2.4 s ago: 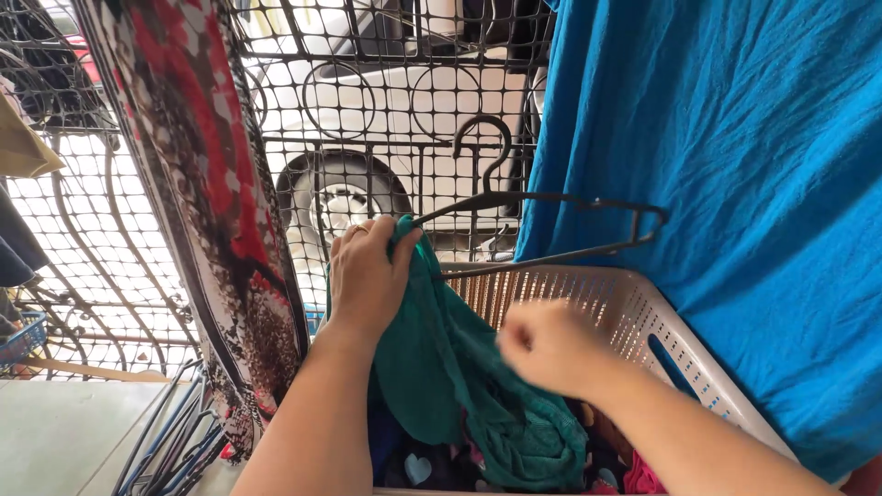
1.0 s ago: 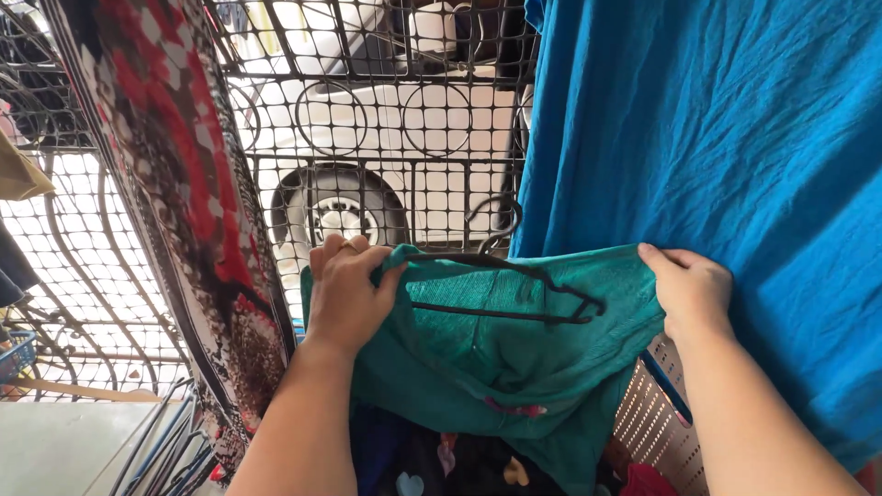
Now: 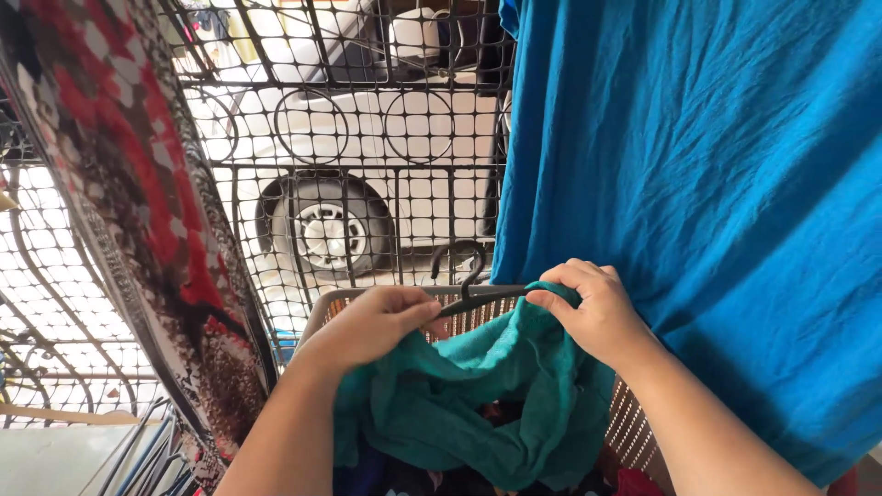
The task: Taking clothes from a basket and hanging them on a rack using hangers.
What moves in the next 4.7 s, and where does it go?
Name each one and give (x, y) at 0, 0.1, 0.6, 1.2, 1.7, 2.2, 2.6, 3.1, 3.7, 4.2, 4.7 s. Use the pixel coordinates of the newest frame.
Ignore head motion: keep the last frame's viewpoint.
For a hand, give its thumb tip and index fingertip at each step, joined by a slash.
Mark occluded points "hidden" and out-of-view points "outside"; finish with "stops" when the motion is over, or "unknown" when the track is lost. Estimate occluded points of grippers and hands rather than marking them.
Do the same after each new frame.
teal green top: (475, 400) (478, 409) (494, 419) (478, 405) (476, 410) (480, 410) (477, 412) (473, 402) (474, 390) (479, 392) (493, 404)
black plastic hanger: (469, 302) (469, 316) (435, 375) (450, 364) (444, 372) (451, 370) (451, 374) (455, 361) (467, 340) (466, 341) (475, 341)
left hand: (434, 306)/(439, 325) (435, 309)/(443, 326) (479, 402)/(462, 389) (439, 322)/(441, 336) (440, 315)/(440, 304) (436, 329)/(438, 313) (433, 303)/(427, 305) (409, 270)/(421, 287) (424, 291)/(429, 282) (442, 288)/(432, 276) (462, 301)/(474, 300)
right hand: (528, 300)/(542, 291) (527, 302)/(538, 288) (489, 344)/(498, 324) (505, 340)/(504, 320) (495, 354)/(501, 337) (504, 347)/(488, 338) (496, 361)/(501, 347) (499, 347)/(508, 341) (507, 334)/(514, 327) (508, 341)/(514, 329) (504, 346)/(507, 331)

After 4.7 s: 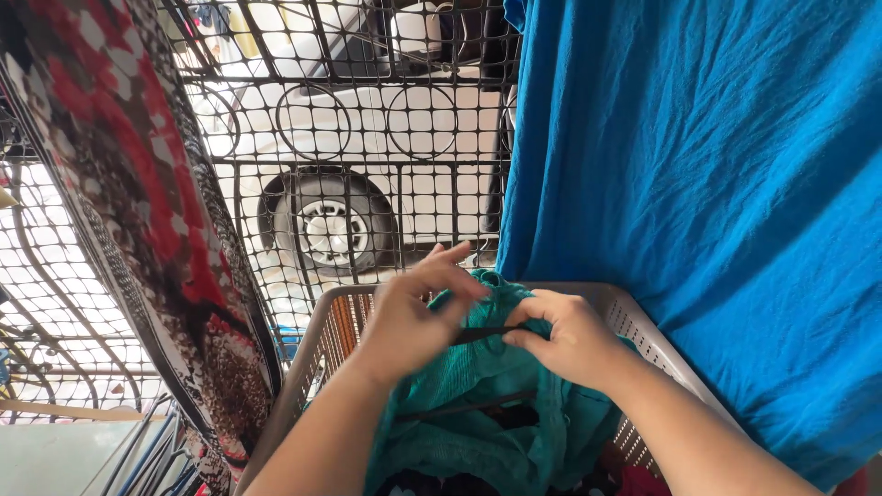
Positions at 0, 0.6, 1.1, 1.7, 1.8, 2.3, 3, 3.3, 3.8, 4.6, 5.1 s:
teal green top: (496, 400) (481, 361) (482, 222) outside outside outside outside outside outside outside outside
black plastic hanger: (480, 336) (463, 273) (462, 125) outside outside outside outside outside outside outside hidden
left hand: (467, 296)/(480, 295) (427, 286)/(409, 284) (412, 125)/(392, 126) outside outside outside outside outside outside outside (418, 170)/(410, 64)
right hand: (509, 341)/(511, 327) (551, 282)/(543, 276) (627, 165)/(638, 157) outside unknown

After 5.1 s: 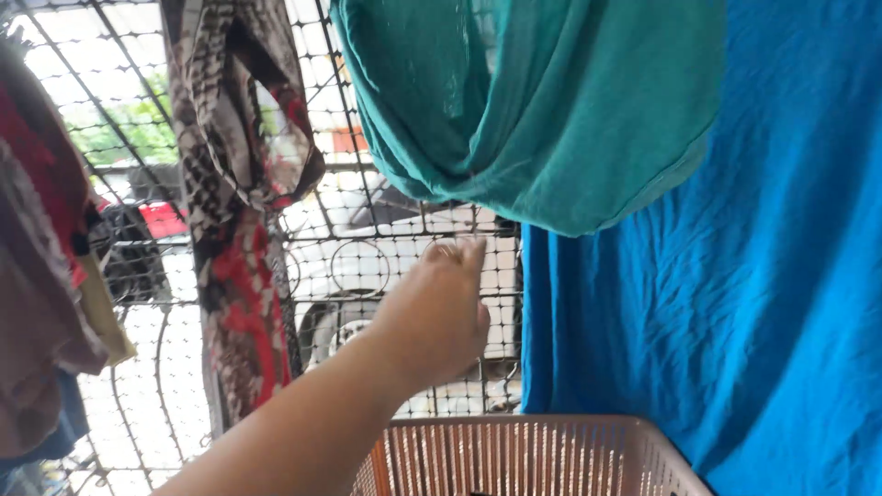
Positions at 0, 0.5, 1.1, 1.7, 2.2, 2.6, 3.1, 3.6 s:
navy heart-print pajama shirt: hidden outside outside outside (497, 480) (481, 486) (553, 455) outside
left hand: (475, 307)/(466, 239) outside outside (465, 396)/(466, 396) (425, 364)/(438, 363) (418, 359)/(434, 357) (484, 448)/(488, 422) (453, 387)/(466, 386)

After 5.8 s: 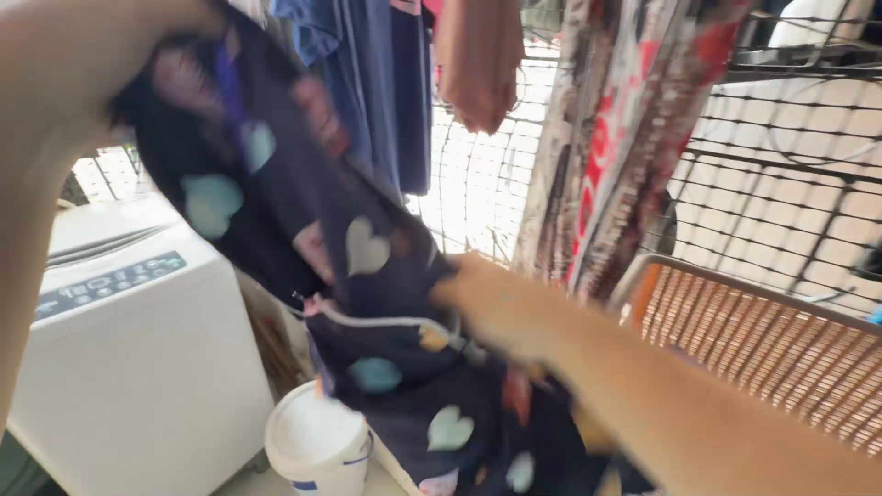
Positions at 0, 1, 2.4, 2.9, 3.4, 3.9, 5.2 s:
navy heart-print pajama shirt: (365, 303) (315, 390) (364, 439) (326, 424) (254, 412) (280, 420) (297, 378)
black plastic hanger: hidden hidden (474, 330) (442, 302) (451, 357) (417, 398) (285, 259)
left hand: (189, 49)/(189, 52) (281, 311)/(298, 312) (305, 383)/(332, 380) (290, 372)/(310, 341) (275, 330)/(299, 320) (318, 342)/(343, 324) (251, 267)/(273, 252)
right hand: (423, 304)/(412, 302) (434, 327)/(423, 332) (473, 356)/(484, 373) (432, 375)/(433, 382) (507, 422)/(511, 412) (451, 421)/(459, 414) (433, 298)/(429, 314)

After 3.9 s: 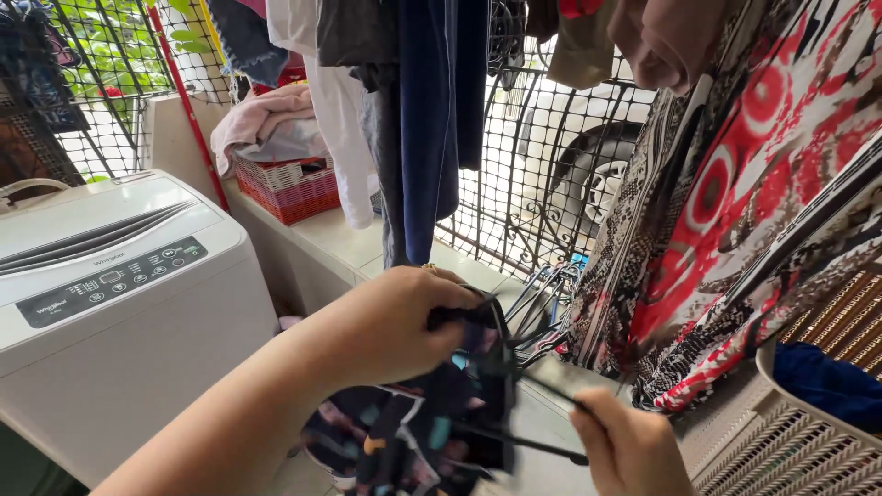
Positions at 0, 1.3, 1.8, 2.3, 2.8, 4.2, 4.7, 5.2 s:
navy heart-print pajama shirt: (420, 420) (403, 368) (391, 359) (395, 352) (444, 274) hidden hidden outside
black plastic hanger: (531, 386) (399, 234) (401, 232) (384, 209) (415, 89) hidden hidden hidden
left hand: (451, 330)/(472, 308) (368, 245)/(381, 227) (355, 247)/(377, 221) (350, 216)/(367, 188) (362, 118)/(391, 92) unknown
right hand: (578, 410)/(584, 402) (525, 277)/(525, 293) (534, 237)/(521, 250) (538, 226)/(556, 242) (638, 141)/(635, 76) unknown

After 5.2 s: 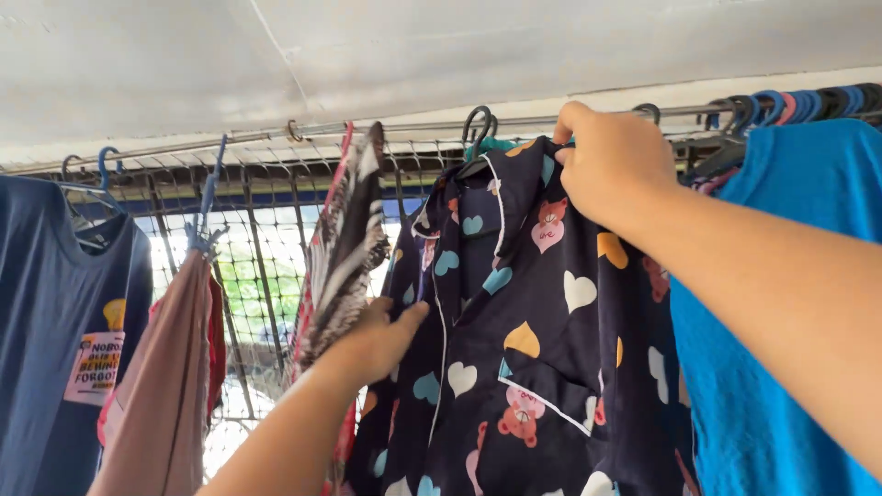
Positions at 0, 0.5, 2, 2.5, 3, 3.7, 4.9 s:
navy heart-print pajama shirt: (524, 338) (519, 317) (499, 339) (466, 387) outside stops
black plastic hanger: (475, 168) (448, 169) (431, 138) hidden hidden hidden hidden
left hand: (422, 305)/(386, 302) (444, 315)/(414, 325) (498, 313)/(434, 309) outside/(584, 492) outside outside outside
right hand: (560, 158)/(567, 143) (533, 150)/(532, 147) (511, 268)/(522, 253) outside outside outside outside

